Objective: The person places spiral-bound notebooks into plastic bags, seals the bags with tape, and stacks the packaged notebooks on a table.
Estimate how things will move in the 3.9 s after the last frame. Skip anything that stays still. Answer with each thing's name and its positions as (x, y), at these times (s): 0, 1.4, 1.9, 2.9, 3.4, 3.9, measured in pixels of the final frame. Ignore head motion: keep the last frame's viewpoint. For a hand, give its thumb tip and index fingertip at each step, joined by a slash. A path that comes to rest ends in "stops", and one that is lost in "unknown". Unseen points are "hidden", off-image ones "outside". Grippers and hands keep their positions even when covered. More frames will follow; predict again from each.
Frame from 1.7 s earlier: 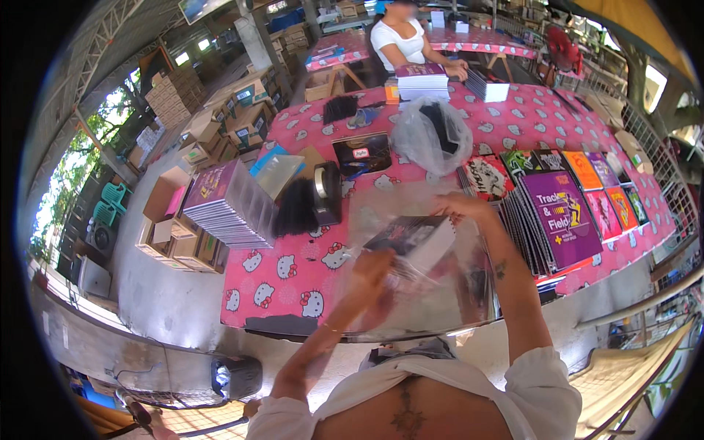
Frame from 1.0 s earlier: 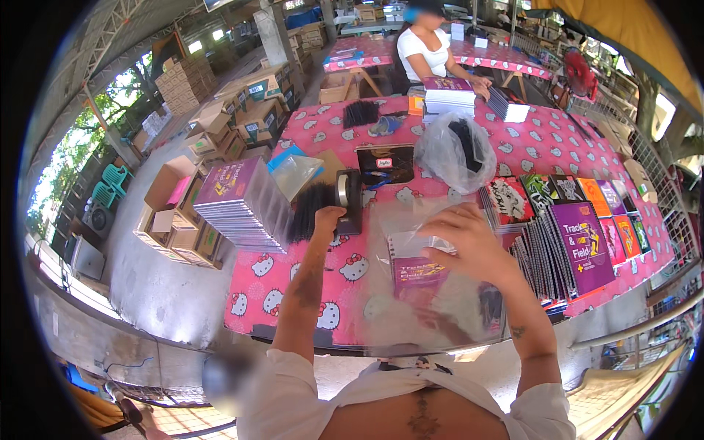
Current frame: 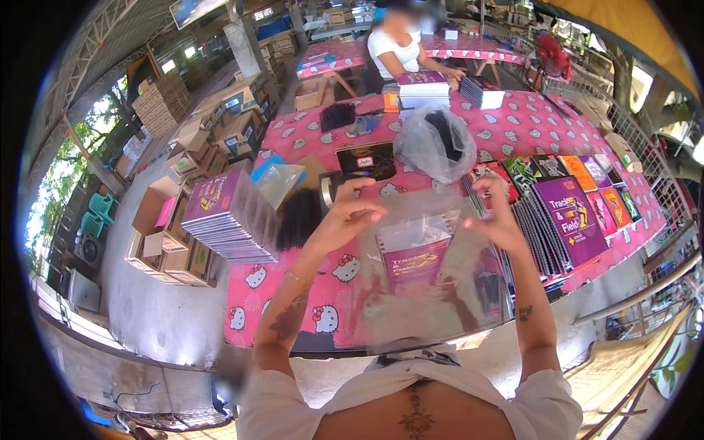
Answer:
plastic-wrapped bundle of purple notebooks: (415, 255) (415, 252) (422, 264) (413, 255) (410, 253) (401, 254)
left hand: (383, 220)/(386, 214) (388, 218)/(387, 201) (395, 250)/(396, 234) (328, 213)/(329, 215) (349, 214)/(344, 212) (395, 226)/(400, 228)
right hand: (453, 232)/(459, 207) (416, 227)/(404, 212) (423, 245)/(417, 230) (420, 224)/(419, 214) (420, 224)/(418, 212) (413, 226)/(411, 210)

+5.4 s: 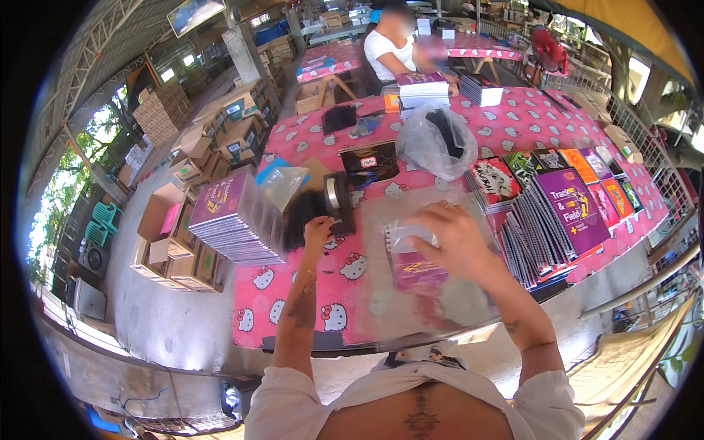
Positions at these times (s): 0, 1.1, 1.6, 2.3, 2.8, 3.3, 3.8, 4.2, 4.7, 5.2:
left hand: (328, 217)/(329, 218) (385, 215)/(389, 202) (400, 215)/(403, 212) (377, 219)/(380, 216) (387, 219)/(388, 216) (411, 218)/(416, 213) (399, 224)/(402, 220) (416, 220)/(420, 215) (422, 226)/(424, 222) (430, 227)/(428, 184)
right hand: (415, 238)/(414, 218) (391, 244)/(390, 221) (445, 271)/(452, 237) (453, 252)/(448, 231) (429, 227)/(424, 214) (445, 183)/(446, 172) (428, 254)/(428, 235) (451, 239)/(457, 218) (440, 278)/(425, 249) (440, 241)/(434, 218)

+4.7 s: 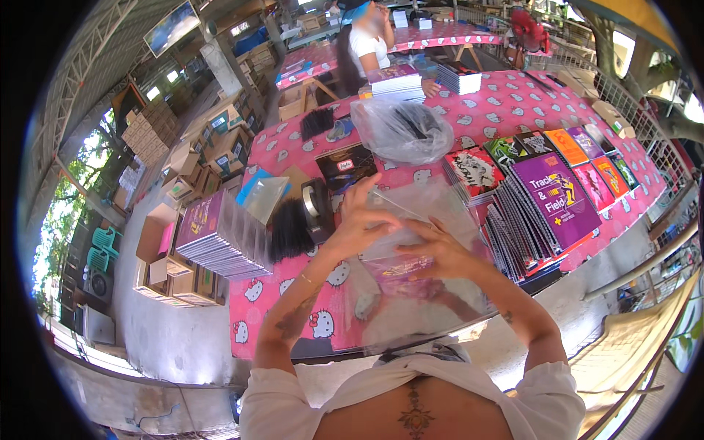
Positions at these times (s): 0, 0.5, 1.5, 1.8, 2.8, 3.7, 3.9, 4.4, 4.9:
plastic-wrapped bundle of purple notebooks: (399, 265) (400, 259) (401, 267) (400, 267) (399, 257) (403, 257) (398, 260) (385, 247) (189, 210)
left hand: (392, 229)/(394, 225) (397, 231)/(391, 187) (384, 261)/(382, 239) (386, 248)/(383, 226) (316, 220)/(315, 223) (392, 224)/(391, 217) (383, 241)/(394, 236) (364, 268)/(347, 248) (177, 215)/(171, 235)
right hand: (418, 280)/(399, 252) (412, 243)/(406, 220) (409, 260)/(406, 208) (406, 248)/(396, 208) (404, 228)/(403, 215) (409, 228)/(407, 212) (401, 233)/(401, 211) (405, 239)/(409, 213) (565, 152)/(575, 130)

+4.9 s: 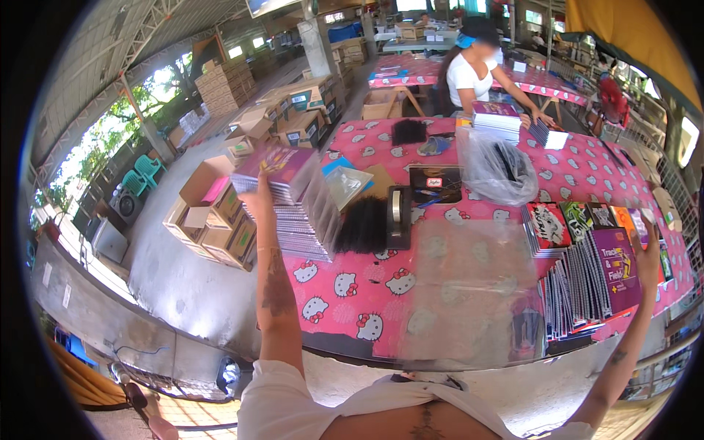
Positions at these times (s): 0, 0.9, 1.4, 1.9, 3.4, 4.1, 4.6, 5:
stack of spiral notebooks with purple front and black back: (617, 267) (608, 265) (622, 266) (389, 281) (351, 298) (442, 278) (475, 283) (475, 283)
left hand: (264, 170)/(246, 187) (296, 186)/(268, 188) (569, 311)/(587, 290) (379, 304)/(361, 272) (345, 309)/(333, 279) (416, 278)/(403, 274) (454, 281)/(434, 284) (420, 339)/(424, 334)
right hand: (634, 234)/(645, 217) (619, 257)/(613, 259) (634, 246)/(623, 244) (454, 291)/(430, 244) (355, 312)/(371, 274) (467, 287)/(464, 290) (503, 294)/(505, 296) (487, 350)/(490, 344)

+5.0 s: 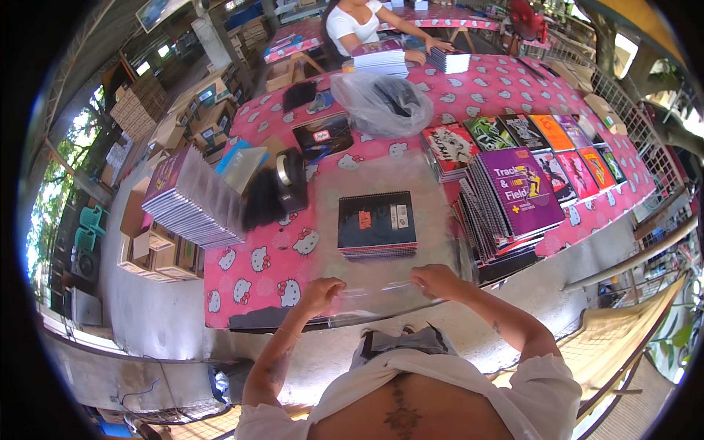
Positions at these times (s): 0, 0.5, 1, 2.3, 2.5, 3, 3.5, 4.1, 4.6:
clear plastic wrapping sheet: (380, 236) (386, 213) (374, 213) (377, 212) (378, 214) (377, 217) (375, 222) (367, 223) (380, 220)
left hand: (340, 294)/(342, 287) (319, 238)/(323, 231) (314, 238)/(315, 233) (352, 179)/(354, 175) (363, 183)/(364, 180) (364, 186)/(362, 169) (365, 220)/(367, 212) (368, 231)/(369, 218) (370, 230)/(372, 213)
right hand: (414, 288)/(415, 282) (438, 224)/(442, 214) (445, 215)/(442, 217) (352, 272)/(353, 246) (355, 271)/(354, 246) (357, 270)/(352, 246) (355, 267)/(353, 242) (416, 203)/(419, 187) (424, 215)/(423, 213)

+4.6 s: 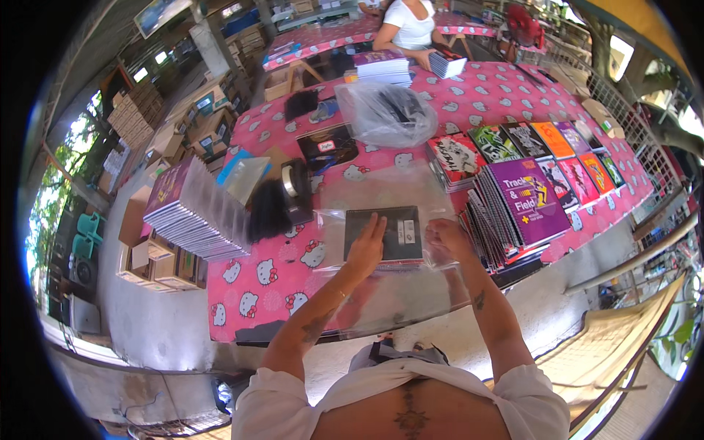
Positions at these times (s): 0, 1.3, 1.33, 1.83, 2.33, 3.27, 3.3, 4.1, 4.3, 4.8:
stack of spiral notebooks with purple front and black back: (383, 234) (383, 234) (383, 234) (383, 234) (383, 234) (383, 234) (383, 234) (362, 230) (363, 241) (346, 235)
clear plastic wrapping sheet: (385, 234) (376, 240) (368, 243) (374, 239) (376, 240) (376, 243) (377, 243) (360, 219) (359, 224) (349, 224)
left hand: (374, 244)/(375, 227) (376, 247)/(376, 236) (374, 249)/(374, 236) (292, 223)/(288, 219) (285, 223)/(284, 226) (376, 242)/(364, 245) (375, 243)/(362, 247) (332, 248)/(332, 238) (316, 237)/(316, 229) (290, 216)/(291, 214)
right hand: (426, 227)/(424, 225) (381, 265)/(384, 232) (382, 264)/(384, 230) (392, 275)/(391, 244) (394, 274)/(393, 246) (389, 274)/(387, 247) (388, 275)/(387, 247) (393, 179)/(392, 201) (397, 186)/(397, 194) (338, 228)/(331, 208)

